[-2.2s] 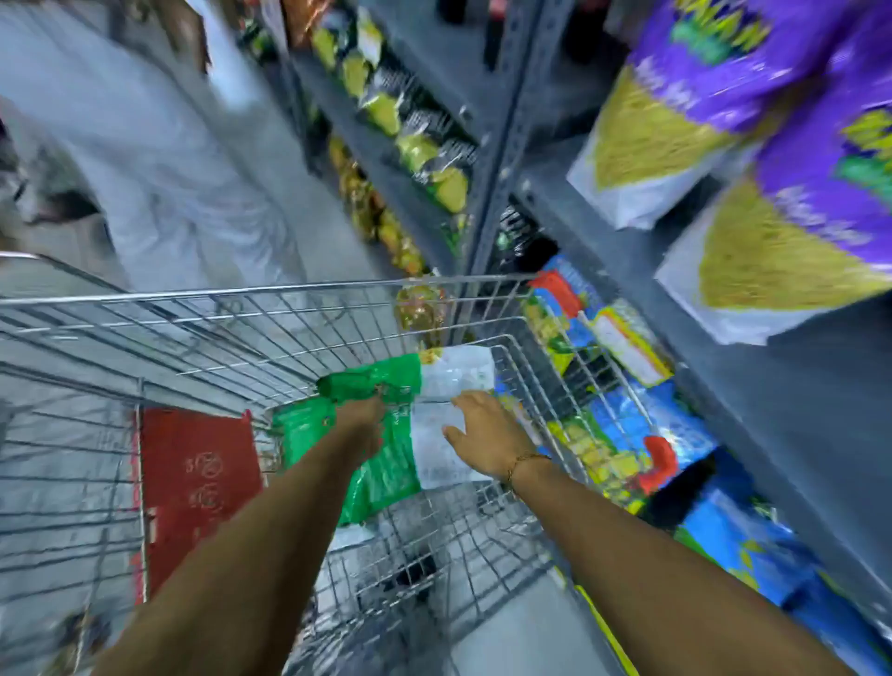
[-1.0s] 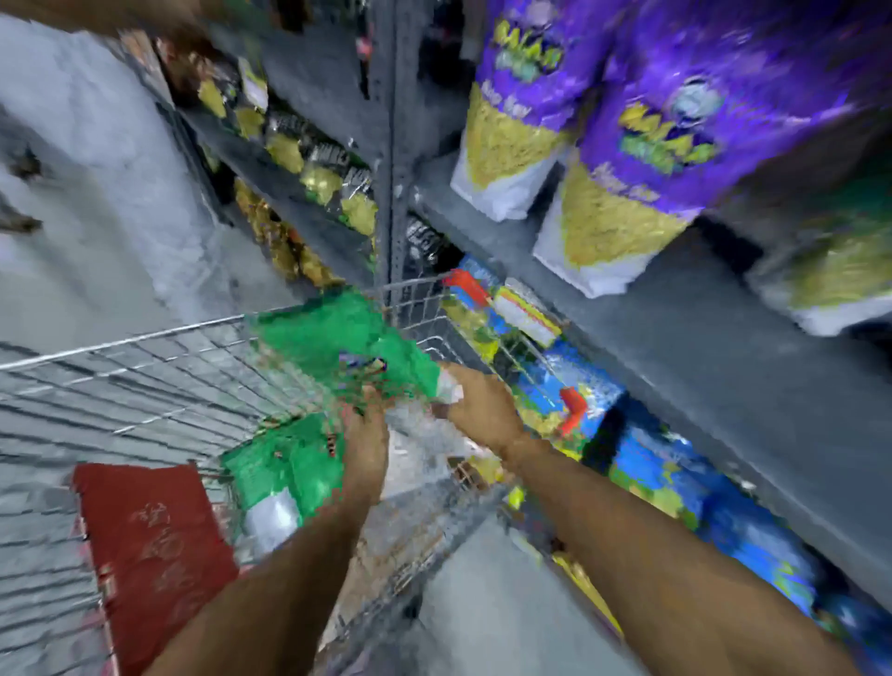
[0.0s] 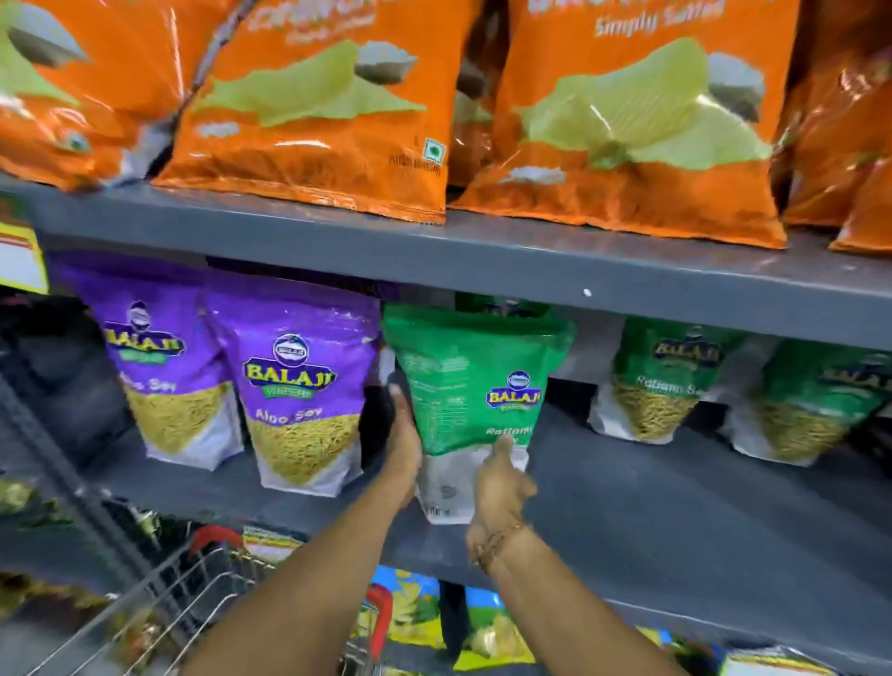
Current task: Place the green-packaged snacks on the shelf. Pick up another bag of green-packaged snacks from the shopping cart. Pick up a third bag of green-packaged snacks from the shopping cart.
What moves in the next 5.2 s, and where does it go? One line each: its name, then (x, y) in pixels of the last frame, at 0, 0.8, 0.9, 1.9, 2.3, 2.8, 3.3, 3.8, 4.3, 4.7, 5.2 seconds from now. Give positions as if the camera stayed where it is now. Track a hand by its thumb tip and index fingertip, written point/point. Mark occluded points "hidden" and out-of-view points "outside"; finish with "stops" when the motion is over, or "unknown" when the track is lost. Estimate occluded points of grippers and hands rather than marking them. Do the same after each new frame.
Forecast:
green Balaji Ratlami Sev bag: (471, 408) (494, 400) (479, 405) stops
green Balaji Ratlami Sev bag: hidden hidden hidden outside outside (672, 585) (678, 447) (696, 440) (725, 433) (715, 427) (715, 427)
left hand: (410, 374)/(442, 396) (413, 427)/(424, 431) (361, 473)/(384, 477) outside outside (640, 617)/(602, 578) (648, 420)/(633, 452) (575, 406)/(619, 442) (658, 451)/(653, 498) (299, 620)/(336, 642) outside
right hand: (501, 442)/(505, 481) (549, 458)/(523, 469) (509, 497)/(486, 510) outside outside (717, 643)/(740, 633) (730, 470)/(748, 502) (807, 475)/(775, 469) (779, 486)/(732, 467) (417, 605)/(414, 651) outside

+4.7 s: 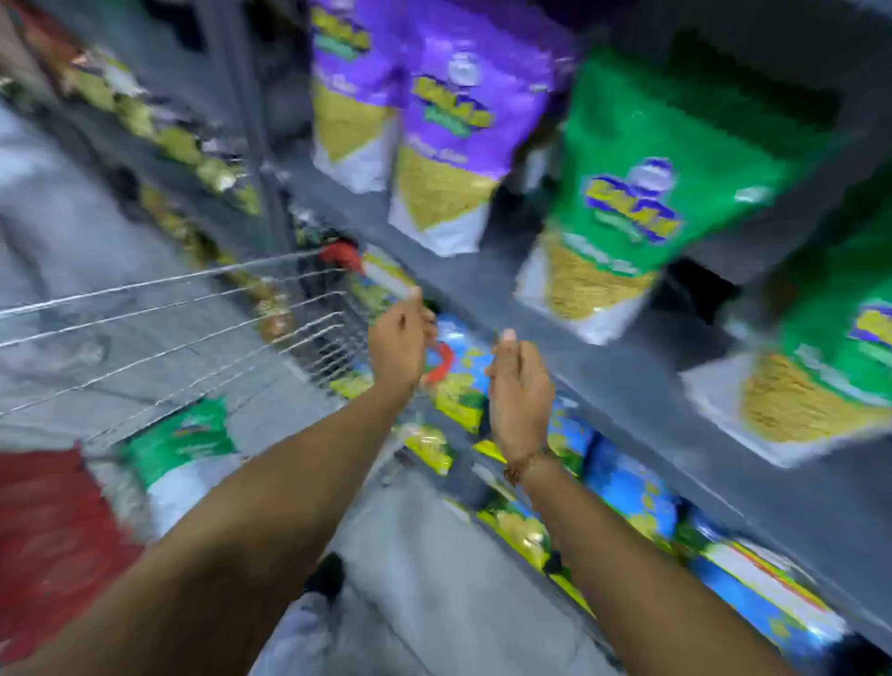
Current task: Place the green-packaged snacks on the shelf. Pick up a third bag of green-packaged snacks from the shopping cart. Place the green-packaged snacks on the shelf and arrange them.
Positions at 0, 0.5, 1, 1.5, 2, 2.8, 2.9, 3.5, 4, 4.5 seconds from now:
green Balaji Ratlami Sev bag: (634, 206) (634, 206) (634, 206) (634, 206) (634, 206) (634, 206) (634, 206) (634, 206) (643, 224) (645, 217)
green Balaji Ratlami Sev bag: (836, 342) (836, 342) (836, 342) (836, 342) (836, 342) (836, 342) (836, 342) (836, 342) (836, 342) (884, 357)
green Balaji Ratlami Sev bag: (184, 460) (183, 456) (222, 431) (402, 295) outside outside outside outside stops
left hand: (397, 305)/(418, 330) (168, 478)/(179, 492) (189, 429)/(209, 453) (369, 309)/(364, 319) outside outside outside (751, 318)/(742, 352) (597, 157)/(591, 174) (635, 296)/(606, 322)
right hand: (488, 334)/(471, 364) (191, 456)/(204, 460) (254, 430)/(266, 428) (436, 357)/(435, 334) outside outside outside (790, 436)/(745, 433) (779, 214)/(752, 201) (832, 408)/(772, 387)

